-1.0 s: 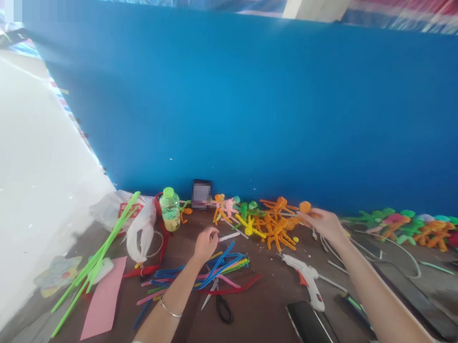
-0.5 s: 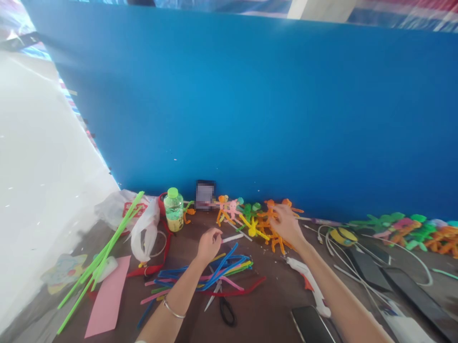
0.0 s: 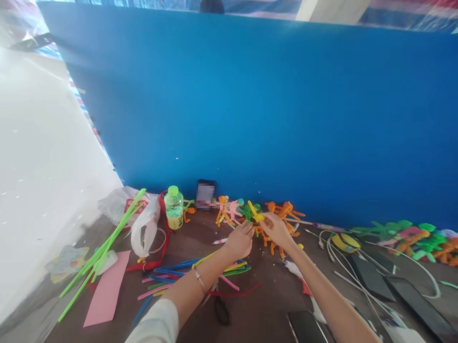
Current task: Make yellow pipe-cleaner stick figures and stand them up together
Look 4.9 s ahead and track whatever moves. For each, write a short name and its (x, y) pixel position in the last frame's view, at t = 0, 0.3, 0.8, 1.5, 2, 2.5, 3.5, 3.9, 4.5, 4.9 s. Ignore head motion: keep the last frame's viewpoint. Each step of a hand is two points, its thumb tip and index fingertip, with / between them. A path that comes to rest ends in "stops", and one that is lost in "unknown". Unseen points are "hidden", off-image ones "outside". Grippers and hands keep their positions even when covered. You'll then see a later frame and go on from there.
yellow pipe-cleaner stick figure: (256, 215) (266, 207) (260, 213) stops
orange and green pipe-cleaner figure: (188, 210) (188, 210) (188, 210) (188, 210) (188, 210) (186, 212) (260, 246) (306, 223) (294, 217) (294, 217)
left hand: (250, 240)/(253, 230) (252, 234)/(252, 222) (251, 234)/(251, 225) (239, 259)/(238, 260) (190, 242)/(195, 233) (194, 225)/(200, 223) (228, 237)/(232, 234) (211, 236)/(212, 232) (212, 239)/(213, 233) (195, 234)/(199, 231)
right hand: (260, 220)/(258, 217) (270, 205)/(268, 203) (264, 204)/(261, 201) (301, 205)/(296, 201) (243, 276)/(238, 269) (254, 285)/(247, 278) (264, 249)/(261, 245) (297, 218)/(307, 221) (290, 216)/(294, 208) (297, 217)/(296, 206)

